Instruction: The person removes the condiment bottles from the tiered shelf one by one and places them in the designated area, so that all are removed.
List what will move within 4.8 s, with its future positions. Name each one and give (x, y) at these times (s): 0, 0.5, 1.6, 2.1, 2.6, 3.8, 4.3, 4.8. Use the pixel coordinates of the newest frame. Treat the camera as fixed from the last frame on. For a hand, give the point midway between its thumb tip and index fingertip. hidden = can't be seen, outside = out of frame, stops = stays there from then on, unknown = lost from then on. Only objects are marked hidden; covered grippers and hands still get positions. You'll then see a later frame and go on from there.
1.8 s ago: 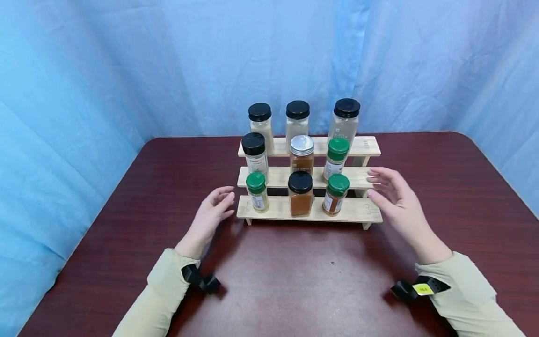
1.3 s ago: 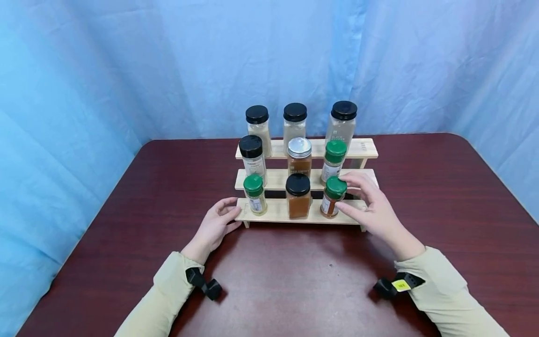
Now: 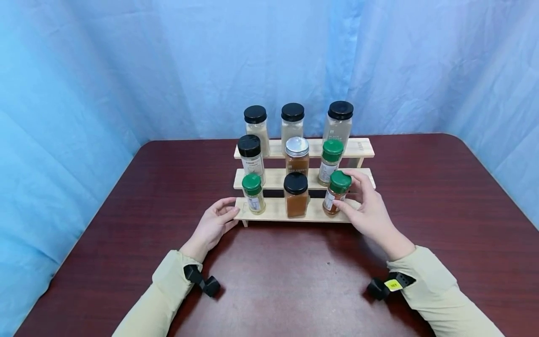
small green-capped bottle of red spice: (336, 193) (355, 182) (405, 167) (409, 159) (394, 160) (388, 161) stops
right hand: (342, 186) (361, 175) (414, 159) (413, 151) (400, 152) (394, 157) (412, 150) (412, 160)

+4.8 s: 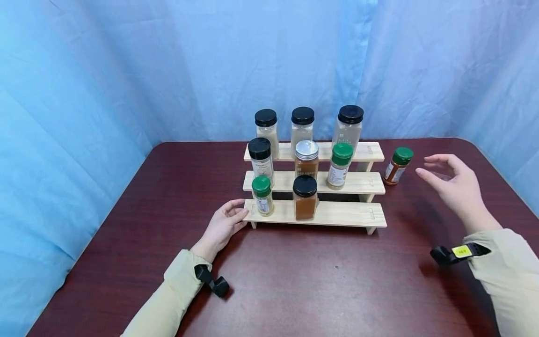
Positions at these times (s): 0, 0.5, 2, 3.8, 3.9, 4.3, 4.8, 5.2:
right hand: (422, 164) (410, 170) (319, 192) (308, 196) (309, 196) stops

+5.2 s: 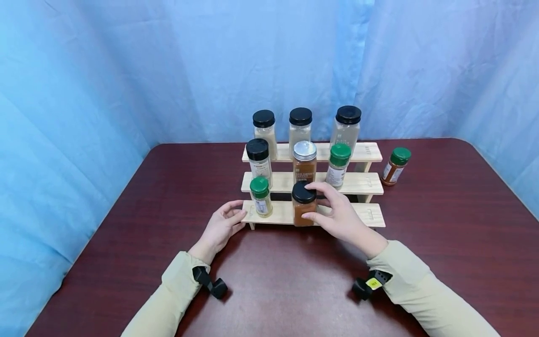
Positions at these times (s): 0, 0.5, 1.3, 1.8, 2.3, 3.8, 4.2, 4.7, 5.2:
black-lidded square jar of brown spice: (305, 204) (327, 209) (363, 214) (400, 213) (414, 213) (430, 172) (427, 169) (424, 165) (424, 165)
right hand: (309, 200) (332, 205) (369, 210) (407, 208) (419, 209) (437, 166) (434, 163) (432, 160) (430, 159)

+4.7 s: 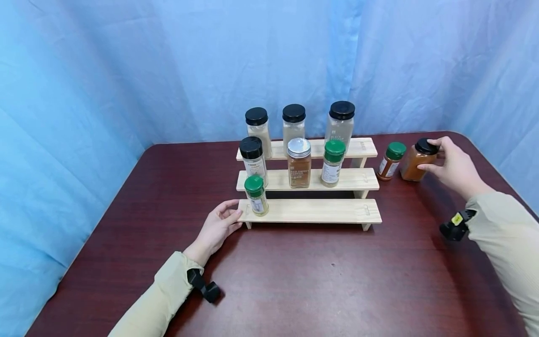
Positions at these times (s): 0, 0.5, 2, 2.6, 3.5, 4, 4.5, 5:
right hand: (427, 154) (426, 154) (421, 151) (377, 158) (278, 189) (261, 194) stops

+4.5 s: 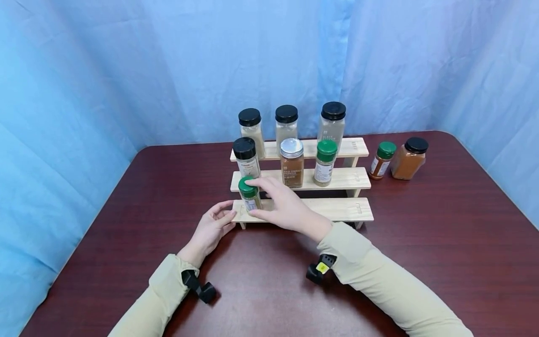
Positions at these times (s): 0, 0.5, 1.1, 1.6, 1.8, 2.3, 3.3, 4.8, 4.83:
small green-capped bottle of yellow spice: (250, 196) (250, 196) (250, 197) (254, 205) (260, 209) (275, 214) (340, 207) (416, 186) (415, 186)
right hand: (252, 196) (252, 193) (252, 194) (255, 202) (262, 205) (279, 211) (343, 203) (422, 178) (423, 178)

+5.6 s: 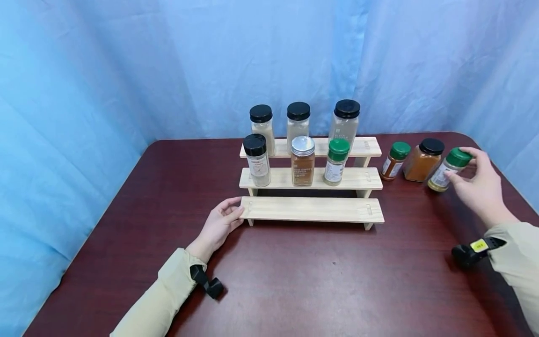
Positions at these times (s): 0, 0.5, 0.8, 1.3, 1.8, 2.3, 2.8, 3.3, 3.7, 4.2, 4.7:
small green-capped bottle of yellow spice: (449, 169) (452, 164) (453, 162) (455, 163) (461, 161) stops
right hand: (454, 159) (456, 155) (455, 155) (455, 156) (458, 154) (463, 145) (426, 152) (397, 156) (381, 156) (357, 157) (344, 160)

